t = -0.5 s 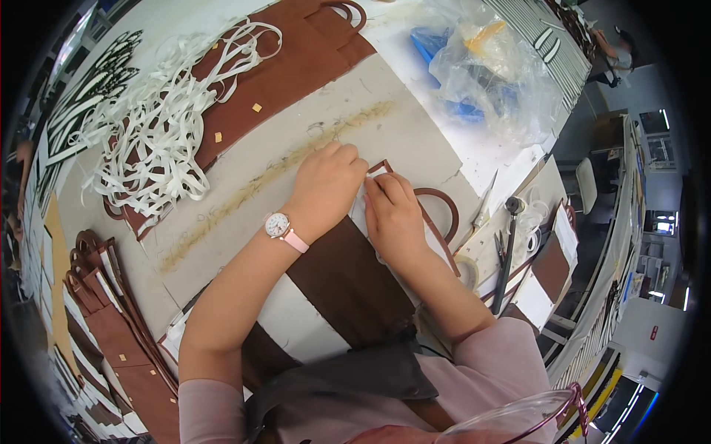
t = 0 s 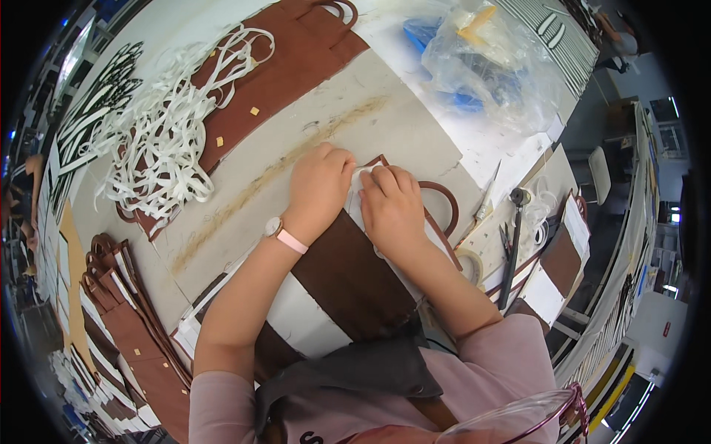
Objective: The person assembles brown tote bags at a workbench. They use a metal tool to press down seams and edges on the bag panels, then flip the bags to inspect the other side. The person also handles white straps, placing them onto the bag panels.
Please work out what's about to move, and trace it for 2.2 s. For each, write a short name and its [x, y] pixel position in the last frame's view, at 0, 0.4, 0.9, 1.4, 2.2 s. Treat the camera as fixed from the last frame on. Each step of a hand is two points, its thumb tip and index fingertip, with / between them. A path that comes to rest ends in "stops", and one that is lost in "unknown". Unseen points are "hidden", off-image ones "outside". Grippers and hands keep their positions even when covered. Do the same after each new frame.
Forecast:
white strap: [253, 253] [267, 244] [255, 248] [232, 267] [224, 275]
left hand: [348, 172]/[350, 164] [375, 240]/[359, 193] [228, 327]/[195, 309] [231, 323]/[201, 308] [226, 326]/[202, 312]
right hand: [362, 195]/[365, 173] [373, 193]/[363, 170] [358, 200]/[349, 180] [205, 300]/[189, 298] [197, 302]/[190, 302]

